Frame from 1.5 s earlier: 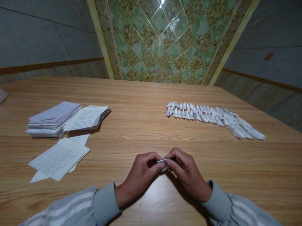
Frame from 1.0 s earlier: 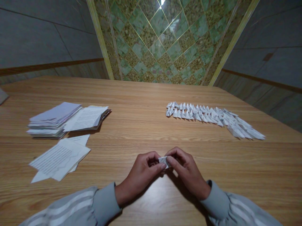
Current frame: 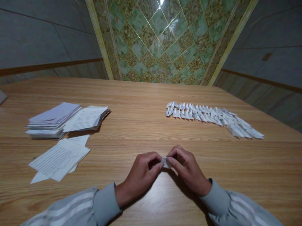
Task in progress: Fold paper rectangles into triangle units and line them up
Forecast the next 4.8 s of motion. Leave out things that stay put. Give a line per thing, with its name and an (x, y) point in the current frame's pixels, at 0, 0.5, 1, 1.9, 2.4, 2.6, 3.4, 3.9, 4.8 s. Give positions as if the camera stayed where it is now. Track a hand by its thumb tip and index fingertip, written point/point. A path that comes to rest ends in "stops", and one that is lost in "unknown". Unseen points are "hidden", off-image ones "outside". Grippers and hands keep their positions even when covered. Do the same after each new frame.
left hand: (165, 163)/(165, 168) (163, 159)/(162, 164) (164, 160)/(162, 161) (166, 162)/(164, 167) (164, 162)/(163, 165) (167, 163)/(165, 162) (164, 160)/(163, 165) (163, 159)/(164, 168) (156, 149)/(157, 154)
right hand: (168, 158)/(169, 163) (167, 159)/(168, 163) (167, 158)/(169, 162) (165, 160)/(167, 164) (168, 160)/(168, 164) (170, 153)/(170, 156) (163, 161)/(165, 165) (165, 160)/(167, 166) (173, 150)/(173, 153)

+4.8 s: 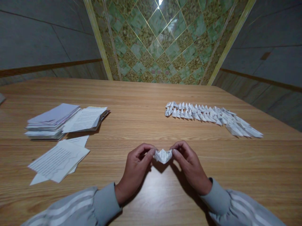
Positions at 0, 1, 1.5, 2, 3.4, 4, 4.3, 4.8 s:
folded paper boat unit: (163, 156) (166, 155) (163, 159) (163, 156) (239, 137) (236, 134) (233, 133) (233, 133)
left hand: (156, 149)/(157, 154) (158, 152)/(154, 151) (163, 159)/(156, 150) (163, 158)/(158, 153) (157, 152)/(159, 146) (156, 153)/(159, 147) (157, 153)/(159, 148) (159, 153)/(162, 150)
right hand: (173, 150)/(173, 153) (168, 157)/(173, 159) (165, 161)/(167, 164) (165, 158)/(167, 166) (237, 138)/(239, 142) (232, 134)/(234, 138) (231, 133)/(235, 138) (235, 127)/(236, 135)

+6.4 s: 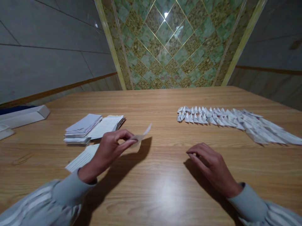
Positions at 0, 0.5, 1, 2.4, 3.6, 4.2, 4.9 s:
printed paper rectangle: (141, 136) (177, 169) (177, 162) (177, 162) (177, 161) (178, 161) (177, 156)
left hand: (136, 139)/(131, 143) (181, 196)/(180, 185) (165, 172)/(173, 156) (171, 198)/(180, 170) (171, 199)/(181, 171) (163, 181)/(169, 174) (169, 171)/(173, 158)
right hand: (191, 155)/(188, 157) (186, 175)/(185, 179) (183, 165)/(191, 172) (187, 161)/(189, 165) (185, 166)/(183, 161) (193, 166)/(188, 161) (179, 165)/(182, 170)

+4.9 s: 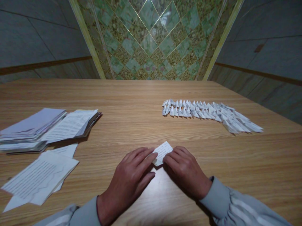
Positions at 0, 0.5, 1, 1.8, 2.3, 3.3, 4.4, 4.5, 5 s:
printed paper rectangle: (161, 154) (158, 166) (159, 158) (160, 159) (159, 159) (160, 161) (159, 161) (161, 160) (162, 162)
left hand: (152, 171)/(157, 156) (149, 168)/(155, 170) (149, 160)/(148, 159) (154, 166)/(159, 162) (154, 174)/(163, 169) (154, 177)/(166, 169) (149, 174)/(151, 170) (149, 170)/(153, 164) (156, 165)/(168, 149)
right hand: (164, 163)/(166, 167) (168, 171)/(164, 173) (163, 166)/(167, 166) (166, 162)/(170, 165) (170, 155)/(169, 160) (168, 160)/(165, 151) (173, 153)/(167, 147) (175, 150)/(170, 146) (175, 153)/(167, 149)

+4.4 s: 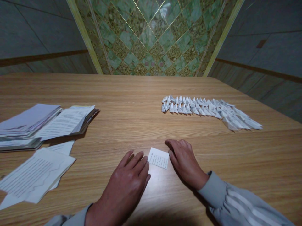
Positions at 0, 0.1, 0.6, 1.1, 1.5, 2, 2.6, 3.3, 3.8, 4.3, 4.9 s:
printed paper rectangle: (159, 158) (160, 157) (161, 159) (159, 161) (159, 159) (158, 158) (158, 158) (158, 156) (157, 154) (159, 154) (163, 151)
left hand: (148, 171)/(150, 166) (148, 167)/(153, 161) (156, 162)/(167, 146) (154, 163)/(156, 171) (155, 171)/(153, 174) (153, 165)/(150, 169) (151, 165)/(148, 169) (158, 172)/(158, 168) (156, 164)/(155, 167) (156, 164)/(155, 164) (154, 162)/(159, 156)
right hand: (172, 150)/(166, 143) (175, 147)/(169, 143) (174, 150)/(166, 146) (172, 160)/(162, 164) (172, 162)/(164, 165) (162, 165)/(165, 166) (162, 165)/(166, 166) (164, 165)/(166, 163) (161, 163)/(163, 165) (161, 160)/(164, 163) (165, 157)/(167, 162)

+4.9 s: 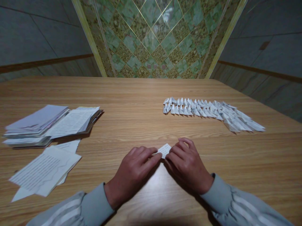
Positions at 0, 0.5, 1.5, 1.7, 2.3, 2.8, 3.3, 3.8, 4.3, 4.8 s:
printed paper rectangle: (164, 151) (163, 161) (160, 161) (159, 162) (159, 160) (159, 161) (161, 161) (160, 159) (161, 160) (162, 167)
left hand: (155, 161)/(160, 155) (159, 167)/(159, 169) (153, 177)/(163, 175) (154, 177)/(163, 174) (155, 177)/(165, 169) (154, 177)/(165, 174) (154, 179)/(165, 175) (156, 180)/(166, 174) (155, 181)/(165, 174) (159, 191)/(171, 182)
right hand: (166, 156)/(168, 162) (167, 163)/(169, 167) (166, 160)/(170, 161) (165, 159)/(168, 161) (164, 160)/(167, 161) (164, 161)/(167, 159) (171, 152)/(171, 135) (166, 172)/(164, 171) (177, 159)/(175, 166) (168, 162)/(168, 156)

